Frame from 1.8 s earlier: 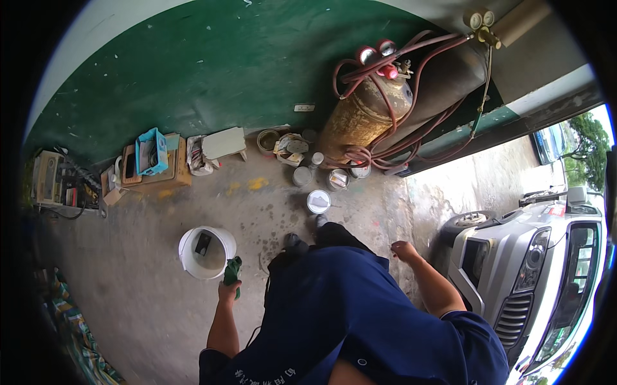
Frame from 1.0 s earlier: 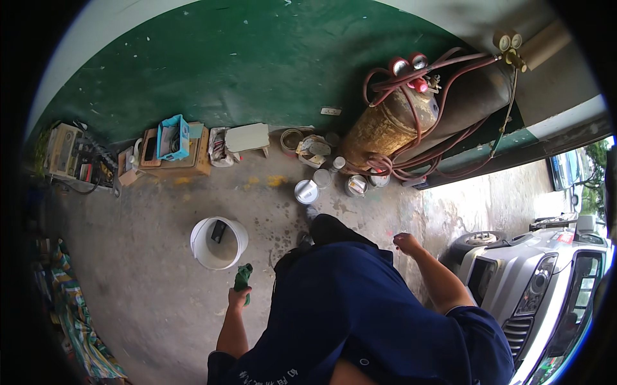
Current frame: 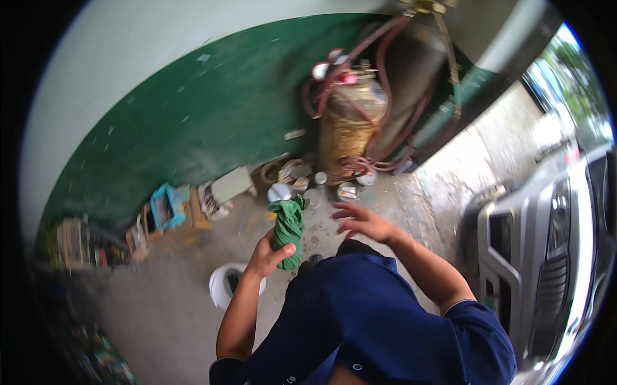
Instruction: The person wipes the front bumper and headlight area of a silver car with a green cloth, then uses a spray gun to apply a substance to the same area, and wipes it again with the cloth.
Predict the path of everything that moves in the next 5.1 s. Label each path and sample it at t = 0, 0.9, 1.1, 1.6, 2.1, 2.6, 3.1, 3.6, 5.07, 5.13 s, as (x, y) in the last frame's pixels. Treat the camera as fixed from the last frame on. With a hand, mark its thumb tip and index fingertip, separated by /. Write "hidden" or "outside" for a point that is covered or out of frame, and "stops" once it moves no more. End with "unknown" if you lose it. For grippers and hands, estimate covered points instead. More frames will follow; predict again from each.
green cloth: (288, 227) (473, 269) (489, 271) (498, 276) (502, 263) (533, 265) (500, 263) (538, 293) (538, 291) (534, 284)
left hand: (293, 247)/(293, 234) (466, 254)/(479, 252) (482, 256)/(489, 252) (500, 260)/(497, 258) (505, 251)/(501, 249) (531, 216)/(529, 217) (525, 231)/(521, 225) (548, 276)/(548, 276) (518, 260)/(516, 255) (509, 263)/(507, 257)
right hand: (344, 222)/(336, 208) (483, 275)/(486, 266) (499, 280)/(501, 277) (512, 274)/(511, 267) (512, 273)/(507, 273) (541, 297)/(543, 298) (500, 291)/(503, 289) (570, 250)/(570, 226) (552, 278)/(558, 272) (553, 267)/(561, 261)

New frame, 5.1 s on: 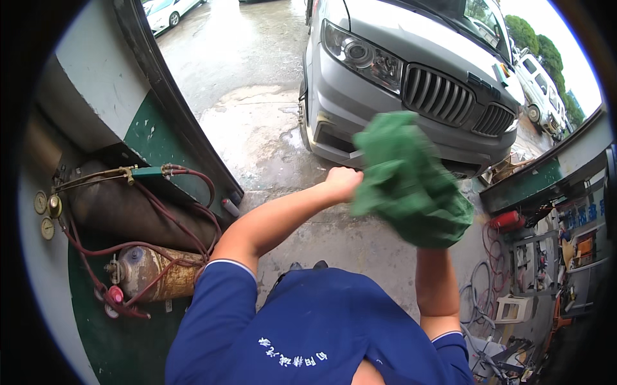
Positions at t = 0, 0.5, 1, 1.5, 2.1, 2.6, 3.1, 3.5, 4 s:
green cloth: (410, 183) (327, 221) (304, 204) (285, 176) (335, 73) (364, 101) (355, 112) (324, 122) (320, 103)
left hand: (365, 186)/(357, 181) (348, 206)/(348, 200) (334, 100)/(337, 106) (286, 167)/(297, 154) (354, 85)/(341, 78) (377, 104)/(361, 94) (365, 110)/(347, 108) (324, 122)/(319, 120) (325, 90)/(323, 91)
right hand: (398, 176)/(403, 147) (314, 224)/(305, 197) (290, 211)/(287, 184) (296, 172)/(292, 147) (430, 197)/(429, 195) (397, 50)/(392, 37) (367, 23)/(364, 13) (379, 16)/(383, 5) (379, 16)/(383, 2)

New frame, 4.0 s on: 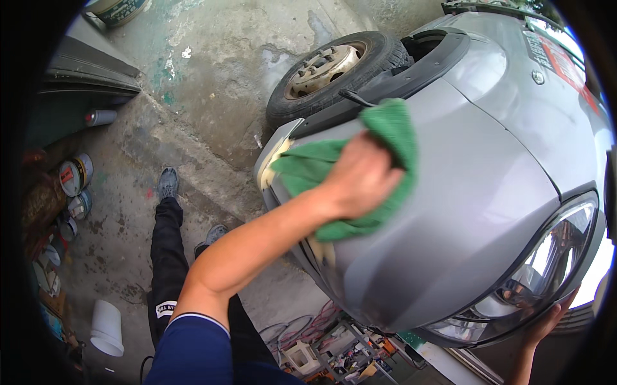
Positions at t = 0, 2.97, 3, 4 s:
green cloth: (352, 173) (269, 191) (271, 196) (328, 239)
left hand: (398, 179)/(391, 158) (272, 187)/(255, 180) (275, 193)/(257, 187) (379, 278)/(368, 230)
right hand: (561, 308)/(577, 285) (577, 281)/(577, 265) (577, 281)/(578, 265) (575, 283)/(586, 261)

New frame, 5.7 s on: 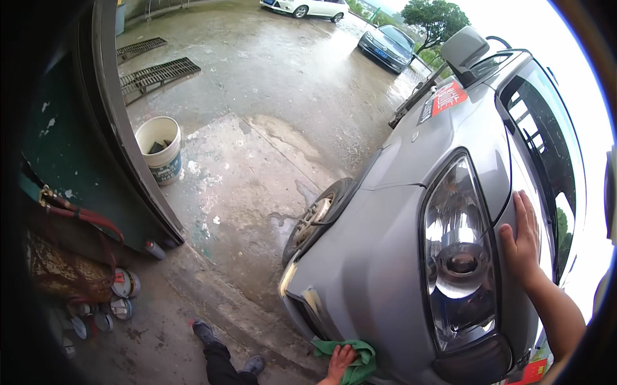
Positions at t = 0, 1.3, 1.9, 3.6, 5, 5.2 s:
green cloth: (352, 359) (299, 334) (297, 332) (351, 273) (396, 354) (408, 361)
left hand: (360, 359)/(357, 347) (298, 312)/(288, 306) (305, 318)/(296, 311) (344, 275)/(357, 255) (386, 384)/(410, 378) outside/(419, 380)
right hand: (504, 225)/(518, 193) (506, 226)/(519, 193) (506, 227)/(519, 193) (491, 220)/(505, 188) outside outside

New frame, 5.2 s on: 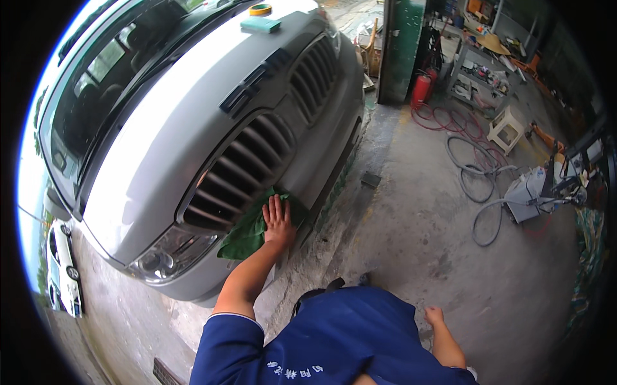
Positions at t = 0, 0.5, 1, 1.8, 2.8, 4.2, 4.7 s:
green cloth: (256, 227) (297, 171) (335, 114) (356, 88) (228, 8) outside hidden
teal sanding block: (260, 25) (260, 25) (260, 25) (260, 25) (260, 25) hidden (428, 35)
left hand: (294, 225)/(286, 200) (322, 180)/(316, 149) (353, 126)/(347, 104) (340, 86)/(339, 85) outside outside (424, 36)/(421, 35)
right hand: (424, 309)/(424, 310) (425, 282)/(429, 279) (449, 228)/(450, 229) (450, 153)/(449, 161) (390, 96)/(391, 102) (438, 101)/(441, 106) (463, 140)/(462, 147)

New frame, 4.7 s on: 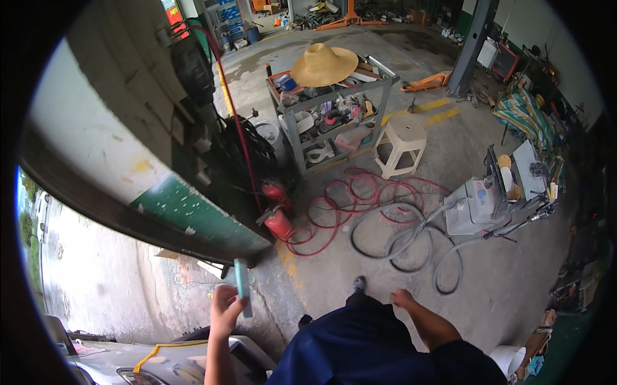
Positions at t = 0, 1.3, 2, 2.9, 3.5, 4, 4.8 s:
left hand: (242, 303)/(233, 294) (333, 121)/(326, 117) (333, 245)/(321, 246) (347, 261)/(337, 264) (325, 278)/(320, 278) (354, 265)/(348, 267) (484, 235)/(479, 232)
right hand: (387, 296)/(390, 300) (414, 306)/(411, 315) (440, 258)/(437, 263) (430, 277)/(430, 283) (426, 301)/(425, 307) (431, 334)/(431, 335) (497, 304)/(498, 305)

